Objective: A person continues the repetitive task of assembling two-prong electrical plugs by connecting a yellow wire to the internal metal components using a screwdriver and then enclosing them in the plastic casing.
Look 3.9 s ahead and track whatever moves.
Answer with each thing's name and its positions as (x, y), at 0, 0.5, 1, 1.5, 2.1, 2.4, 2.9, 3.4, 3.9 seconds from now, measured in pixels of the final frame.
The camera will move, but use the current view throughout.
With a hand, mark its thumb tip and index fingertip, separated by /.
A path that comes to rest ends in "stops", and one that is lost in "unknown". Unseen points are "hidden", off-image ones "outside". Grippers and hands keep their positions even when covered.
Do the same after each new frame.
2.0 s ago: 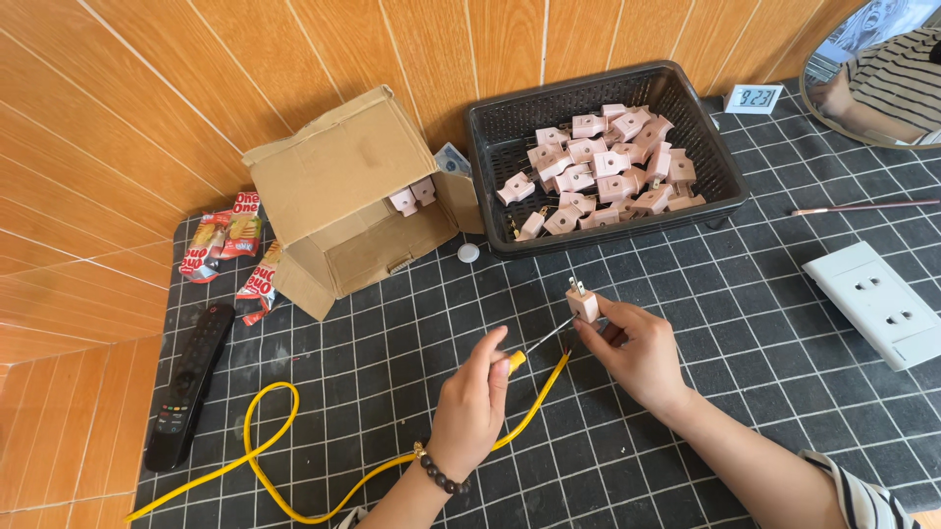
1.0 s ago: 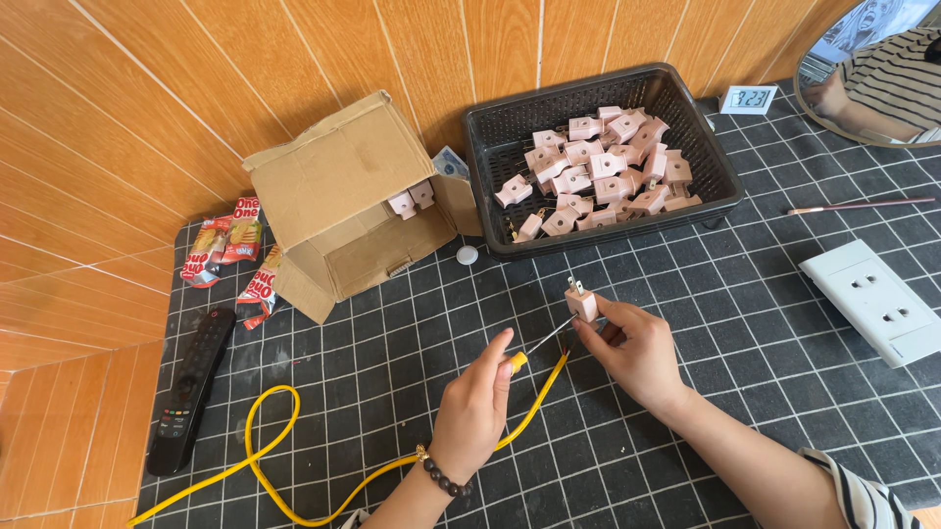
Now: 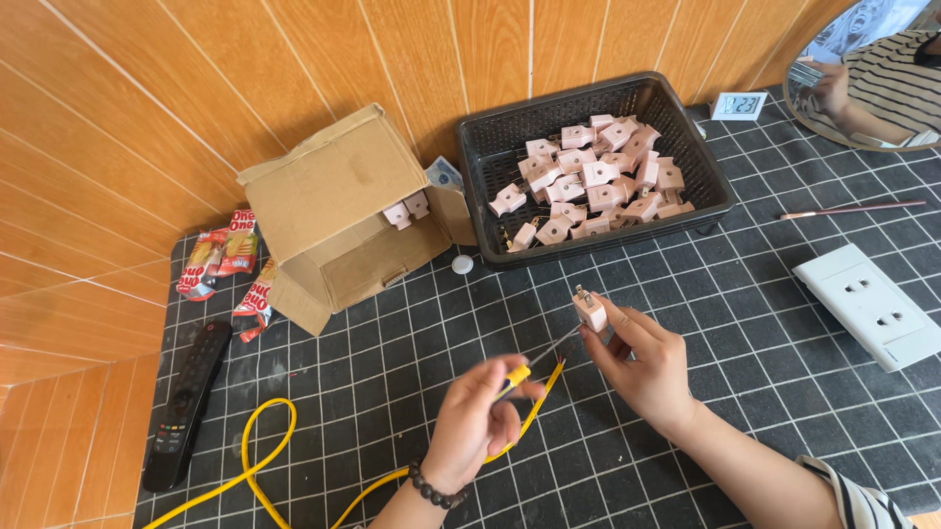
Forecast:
yellow-handled screwdriver: (522, 373) (525, 373) (514, 381) (487, 367) (498, 376) stops
pink two-prong plug: (590, 312) (587, 313) (578, 322) (580, 308) (538, 387) (390, 249) (377, 221) (383, 227) (383, 227)
left hand: (497, 365)/(527, 367) (525, 390)/(523, 362) (521, 384)/(527, 362) (494, 365)/(495, 349) (525, 394)/(521, 378) (391, 253)/(382, 243) (367, 231)/(362, 226) (414, 282)/(401, 248) (381, 264)/(391, 260)
right hand: (587, 329)/(592, 299) (587, 331)/(589, 302) (579, 335)/(580, 306) (581, 326)/(587, 298) (540, 398)/(534, 360) (549, 370)/(545, 324) (548, 380)/(537, 353) (546, 378)/(534, 363) (544, 381)/(532, 376)

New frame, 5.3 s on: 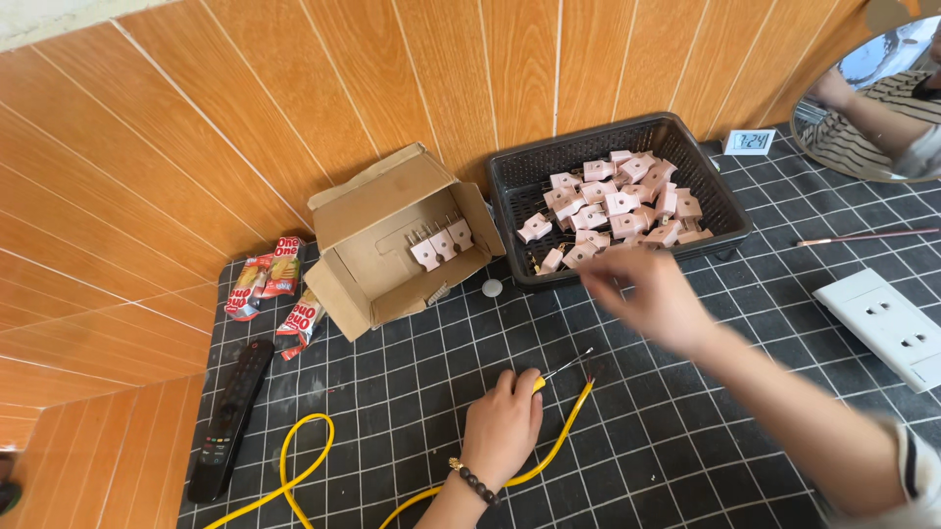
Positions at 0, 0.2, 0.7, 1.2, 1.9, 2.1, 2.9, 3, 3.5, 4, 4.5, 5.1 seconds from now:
yellow-handled screwdriver: (540, 382) (529, 388) (524, 391) (538, 385) (555, 329) (553, 324) (543, 322) (537, 317) (530, 343) (534, 352) (532, 356) (535, 349)
pink two-prong plug: (551, 260) (551, 260) (555, 218) (621, 318) (601, 330) (602, 335) (594, 332) (593, 337) (595, 343) stops
left hand: (538, 397)/(537, 375) (536, 398)/(537, 374) (537, 397)/(538, 373) (533, 389)/(530, 366) (538, 403)/(529, 370) (535, 400)/(530, 379) (530, 396)/(526, 368) (520, 387)/(523, 359) (494, 373)/(517, 379) (500, 378)/(512, 367) stops
right hand: (587, 283)/(576, 271) (547, 249)/(568, 247) (543, 212)/(564, 225) (627, 302)/(610, 319) (619, 328)/(578, 314) (618, 330)/(577, 317) (606, 339)/(581, 318) (602, 345)/(581, 316) (604, 366)/(590, 322) (597, 367)/(585, 323) stops

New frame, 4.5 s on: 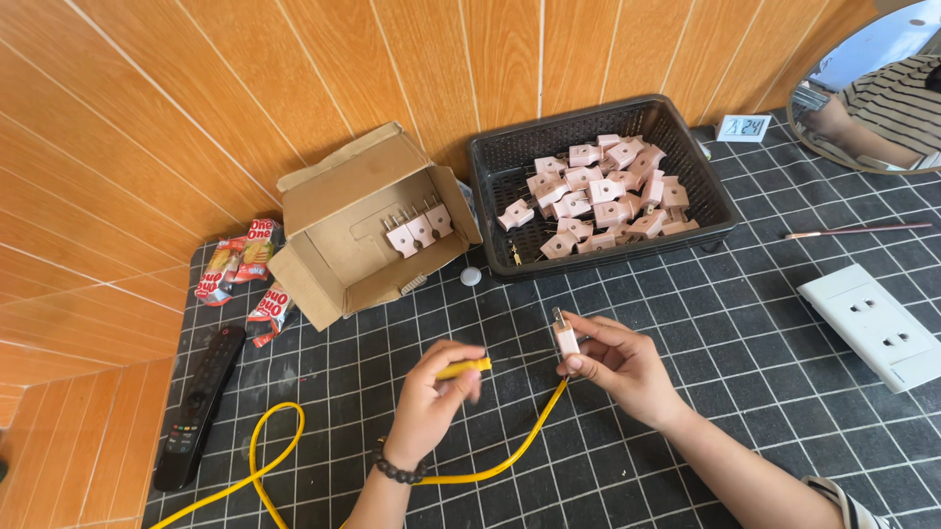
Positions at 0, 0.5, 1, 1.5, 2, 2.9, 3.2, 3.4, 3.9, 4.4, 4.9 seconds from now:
yellow-handled screwdriver: (479, 364) (480, 368) (481, 404) (492, 398) (503, 392) (477, 349) (483, 355) (489, 351) (481, 350) (497, 357) (506, 367)
pink two-prong plug: (565, 339) (565, 337) (570, 384) (581, 436) (586, 362) (556, 324) (561, 320) stops
left hand: (473, 372)/(484, 354) (470, 367)/(486, 357) (482, 411)/(487, 389) (497, 430)/(487, 425) (492, 383)/(507, 386) (473, 348)/(479, 334) (475, 350)/(487, 351) (490, 362)/(494, 342) (488, 359)/(488, 341) (501, 364)/(504, 346) (508, 372)/(513, 359)
right hand: (572, 366)/(563, 317) (568, 365)/(563, 315) (571, 410)/(571, 362) (577, 446)/(572, 421) (590, 383)/(588, 340) (564, 343)/(559, 300) (566, 341)/(560, 299) (569, 332)/(563, 296) (566, 332)/(574, 296) (560, 334)/(569, 299) (558, 337)/(571, 302)

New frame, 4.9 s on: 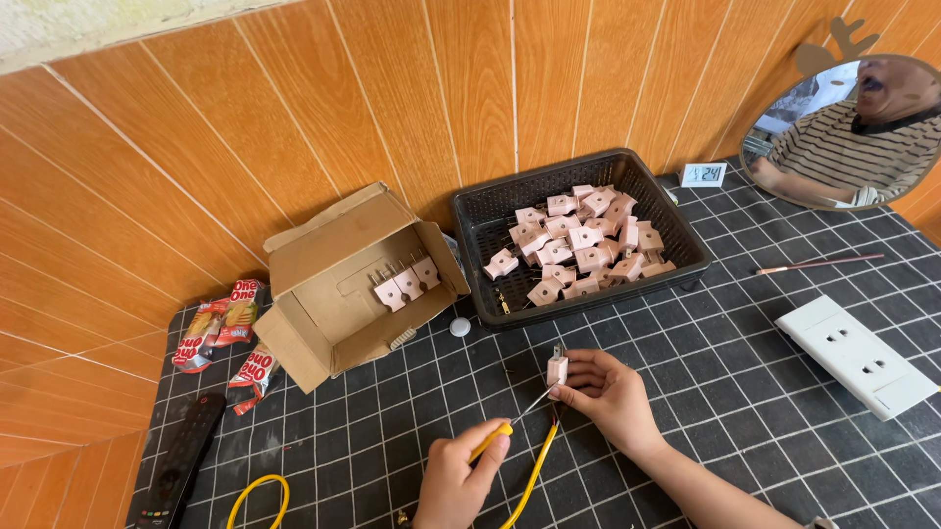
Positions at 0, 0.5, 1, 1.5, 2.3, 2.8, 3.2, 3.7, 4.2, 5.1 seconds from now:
pink two-prong plug: (557, 372) (554, 372) (556, 372) (572, 371) (600, 358) (589, 350) (594, 351) stops
left hand: (504, 437)/(508, 421) (495, 428)/(511, 425) (491, 426)/(508, 425) (492, 422)/(504, 424) (493, 433)/(498, 416) (493, 433)/(498, 415) (490, 433)/(493, 408) (491, 447)/(493, 422) (494, 446)/(500, 427) (497, 447)/(500, 429)
right hand: (551, 394)/(561, 357) (551, 393)/(558, 358) (553, 392)/(563, 358) (578, 380)/(569, 344) (601, 345)/(587, 335) (596, 351)/(589, 334) (603, 347)/(601, 338) (584, 379)/(571, 378) (581, 390)/(568, 384) (581, 391)/(570, 384)

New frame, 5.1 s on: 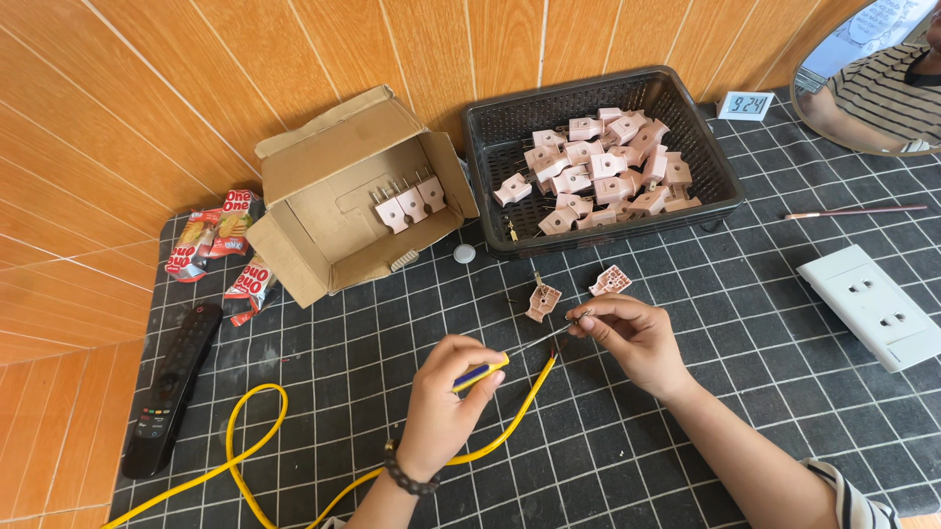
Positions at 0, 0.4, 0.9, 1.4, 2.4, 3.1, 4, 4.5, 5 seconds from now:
yellow-handled screwdriver: (497, 361) (495, 358) (489, 356) (488, 352) (486, 354) (451, 346) stops
left hand: (497, 371)/(500, 355) (489, 367)/(497, 346) (479, 357)/(488, 343) (487, 362)/(490, 336) (479, 353)/(482, 342) (456, 350)/(452, 332) (536, 413)/(548, 379) stops

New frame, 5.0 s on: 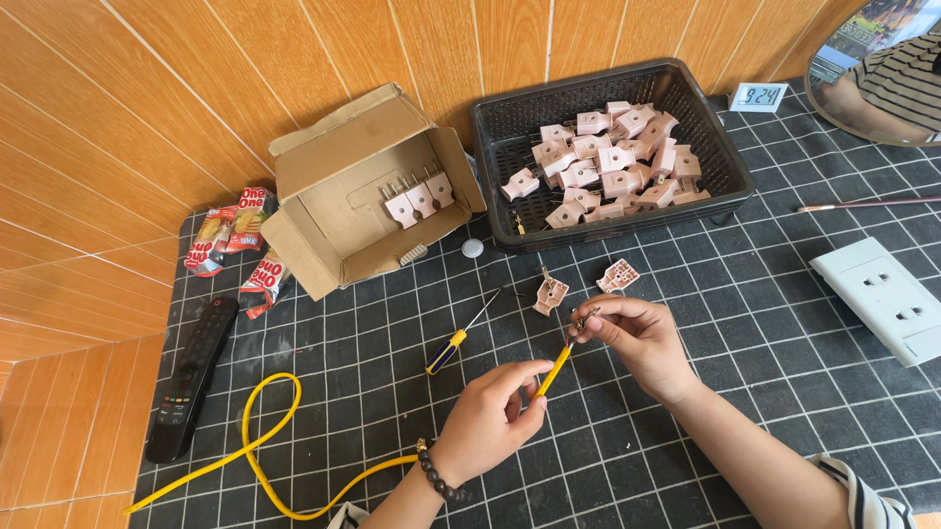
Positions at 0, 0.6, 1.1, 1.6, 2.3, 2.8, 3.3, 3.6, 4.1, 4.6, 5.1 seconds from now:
yellow-handled screwdriver: (457, 338) (457, 338) (457, 338) (457, 338) (457, 338) (456, 337) (478, 332) (486, 348) (489, 353) stops
metal plug prong: (584, 320) (582, 323) (589, 324) (590, 326) (588, 327) (590, 304) (591, 307) (588, 311) (584, 319) (576, 332) (574, 339)
left hand: (541, 401)/(553, 369) (542, 400)/(553, 369) (542, 404)/(554, 371) (543, 406)/(554, 375) (539, 400)/(550, 371) (453, 353)/(458, 321) (484, 348)/(479, 325) (483, 359)/(482, 342) (485, 360)/(485, 348) stops
right hand: (590, 324)/(582, 318) (584, 338)/(580, 321) (587, 336)/(584, 327) (595, 329)/(589, 335) (589, 336)/(584, 327) (593, 310)/(582, 300) (594, 314)/(582, 302) (594, 320)/(580, 307) (588, 329)/(574, 314) (581, 337)/(567, 324) (577, 346)/(566, 338)

